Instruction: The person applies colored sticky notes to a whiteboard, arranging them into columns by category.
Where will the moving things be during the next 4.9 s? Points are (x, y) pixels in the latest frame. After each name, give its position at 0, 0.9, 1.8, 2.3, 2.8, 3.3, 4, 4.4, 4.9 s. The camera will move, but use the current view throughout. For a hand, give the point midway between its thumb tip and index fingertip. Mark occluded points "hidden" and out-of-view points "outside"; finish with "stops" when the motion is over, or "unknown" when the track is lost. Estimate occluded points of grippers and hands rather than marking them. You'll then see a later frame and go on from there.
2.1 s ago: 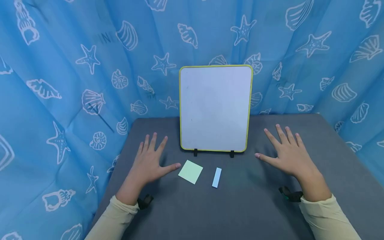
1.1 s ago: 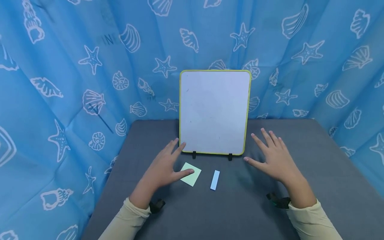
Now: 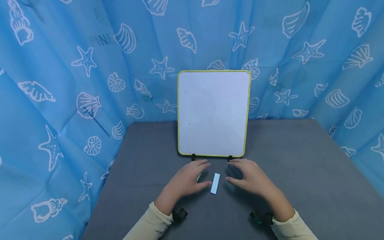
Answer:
left hand: (215, 173) (216, 183) (217, 186) (217, 186) (217, 184) stops
right hand: (231, 171) (221, 187) (219, 187) (219, 188) (219, 188) (217, 186) (218, 184) (216, 183) (216, 186)

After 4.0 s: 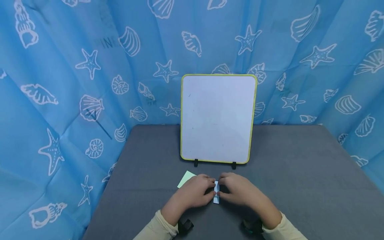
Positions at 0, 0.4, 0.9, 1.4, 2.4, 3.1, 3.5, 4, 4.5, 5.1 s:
light blue sticky note strip: (217, 187) (216, 187) (216, 187) (217, 187) (219, 183) (221, 182) (221, 183) (221, 182) (222, 181) (223, 179)
left hand: (221, 189) (222, 189) (221, 190) (218, 186) (221, 191) (221, 200) stops
right hand: (221, 191) (219, 190) (219, 194) (220, 190) (227, 180) (229, 178) (229, 179) (229, 178) (230, 177) (233, 175)

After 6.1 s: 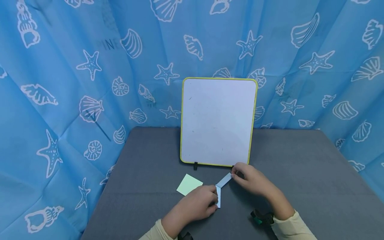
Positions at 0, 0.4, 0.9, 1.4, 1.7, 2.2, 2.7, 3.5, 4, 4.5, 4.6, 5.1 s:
light blue sticky note strip: (224, 180) (225, 180) (229, 175) (230, 171) (231, 169) (232, 162) (235, 151) (242, 119) (243, 109) (244, 101) (243, 101) (242, 105)
left hand: (220, 206) (220, 206) (219, 207) (219, 207) (219, 208) (220, 208) (220, 208) (222, 204) (221, 186) (229, 162) (230, 156) (236, 137)
right hand: (236, 176) (237, 175) (240, 173) (241, 170) (242, 169) (243, 163) (248, 153) (255, 122) (255, 112) (257, 105) (256, 106) (254, 110)

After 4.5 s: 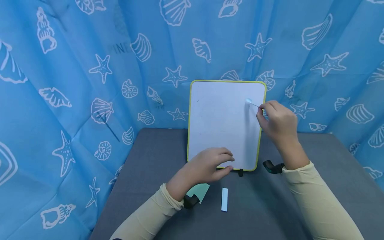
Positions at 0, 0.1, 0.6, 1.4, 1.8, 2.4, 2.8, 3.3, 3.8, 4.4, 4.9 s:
light blue sticky note strip: (252, 103) (251, 104) (251, 107) (250, 109) stops
left hand: (237, 166) (238, 159) (244, 141) (250, 116) (248, 114) (247, 116) stops
right hand: (265, 108) (265, 108) (263, 113) (258, 117) (257, 118) (254, 119) (257, 115) (256, 110) stops

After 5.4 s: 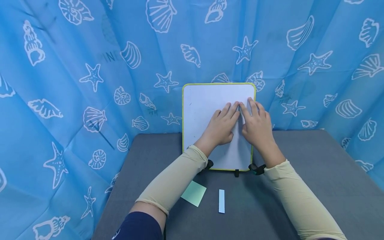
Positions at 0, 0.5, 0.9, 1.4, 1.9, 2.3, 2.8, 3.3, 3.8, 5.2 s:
left hand: (239, 119) (237, 128) (231, 147) (224, 168) (226, 188) (225, 195) (225, 198) (226, 203) (225, 203) (224, 199)
right hand: (248, 112) (248, 122) (238, 149) (232, 174) (229, 187) (228, 195) (225, 202) (225, 205) (225, 205) (224, 201)

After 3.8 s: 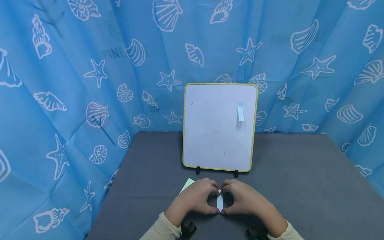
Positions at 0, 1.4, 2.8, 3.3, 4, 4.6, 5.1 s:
light blue sticky note strip: (220, 201) (220, 199) (220, 197) (220, 197) (222, 195) (225, 193) (226, 192)
right hand: (224, 204) (223, 201) (223, 198) (223, 197) (226, 194) (231, 189) (232, 188)

